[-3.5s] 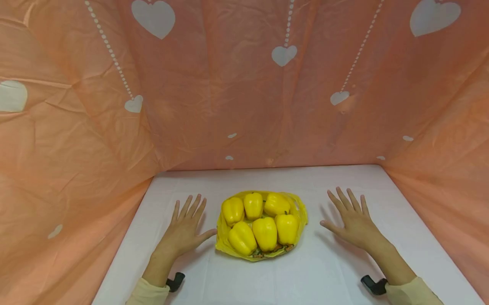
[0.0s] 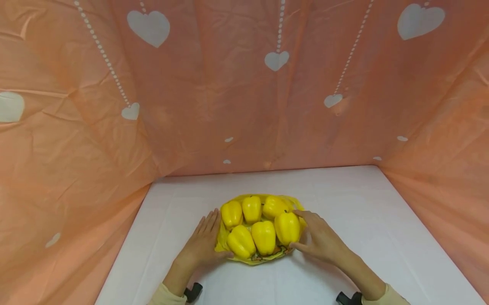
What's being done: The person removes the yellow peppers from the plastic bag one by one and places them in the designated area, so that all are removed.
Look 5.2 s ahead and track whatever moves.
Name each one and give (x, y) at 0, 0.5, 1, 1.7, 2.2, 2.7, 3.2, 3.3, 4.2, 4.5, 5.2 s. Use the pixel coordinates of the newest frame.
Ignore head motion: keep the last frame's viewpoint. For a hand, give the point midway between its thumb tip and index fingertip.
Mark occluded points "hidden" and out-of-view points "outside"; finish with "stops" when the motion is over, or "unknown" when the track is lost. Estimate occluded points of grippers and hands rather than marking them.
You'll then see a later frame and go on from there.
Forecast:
yellow bell pepper: (287, 228) (292, 221) (302, 211) (311, 202) (315, 197) stops
right hand: (289, 228) (294, 222) (305, 212) (315, 203) (318, 198) (317, 196) (313, 195) stops

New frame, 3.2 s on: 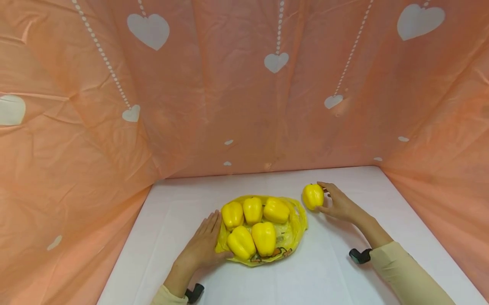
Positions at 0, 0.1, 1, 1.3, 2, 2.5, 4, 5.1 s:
right hand: (313, 196) (313, 196) (314, 195) (313, 196) (312, 195) (301, 198) (281, 207) (277, 209)

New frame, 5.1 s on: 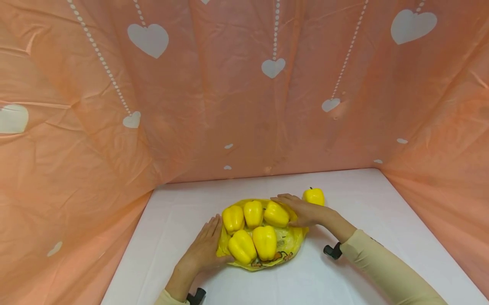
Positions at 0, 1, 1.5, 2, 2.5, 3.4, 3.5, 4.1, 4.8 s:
yellow bell pepper: (277, 214) (278, 214) (280, 212) (284, 212) (292, 211) (316, 203) (317, 202) (332, 195) (339, 194)
right hand: (277, 212) (279, 213) (280, 212) (285, 212) (292, 211) (318, 205) (320, 204) (334, 197) (341, 196)

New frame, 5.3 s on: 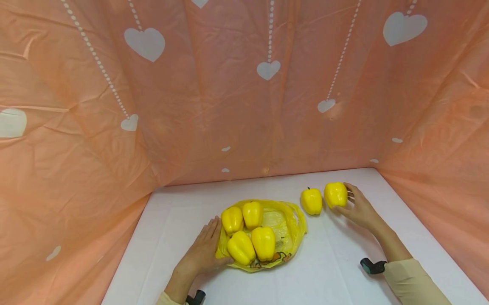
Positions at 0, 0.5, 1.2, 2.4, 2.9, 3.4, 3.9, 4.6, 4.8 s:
right hand: (336, 196) (333, 198) (332, 200) (332, 199) (333, 198) (323, 202) (306, 210) (284, 225) (278, 229)

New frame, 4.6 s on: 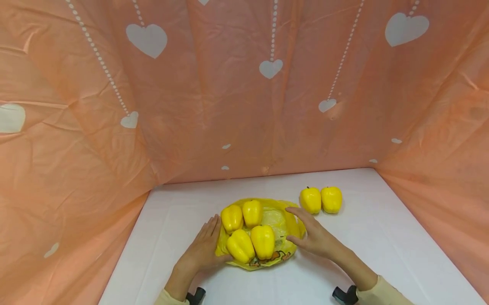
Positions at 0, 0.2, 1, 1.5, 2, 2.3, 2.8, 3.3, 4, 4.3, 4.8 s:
yellow bell pepper: (263, 241) (263, 241) (263, 241) (263, 242) (263, 241) (262, 241) (266, 238) (272, 231) (283, 227) (287, 224) (295, 218)
right hand: (284, 224) (278, 228) (265, 239) (264, 241) (263, 241) (264, 240) (267, 237) (273, 232) (284, 227) (289, 225) (297, 220)

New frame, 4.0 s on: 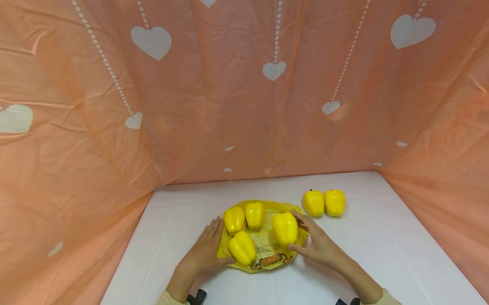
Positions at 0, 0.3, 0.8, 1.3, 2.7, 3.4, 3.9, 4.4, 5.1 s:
yellow bell pepper: (285, 229) (289, 226) (298, 221) (307, 216) (333, 203) (344, 198) (351, 195) (359, 195) (360, 200)
right hand: (286, 230) (291, 227) (300, 222) (308, 218) (334, 204) (346, 200) (354, 197) (360, 196) (361, 200)

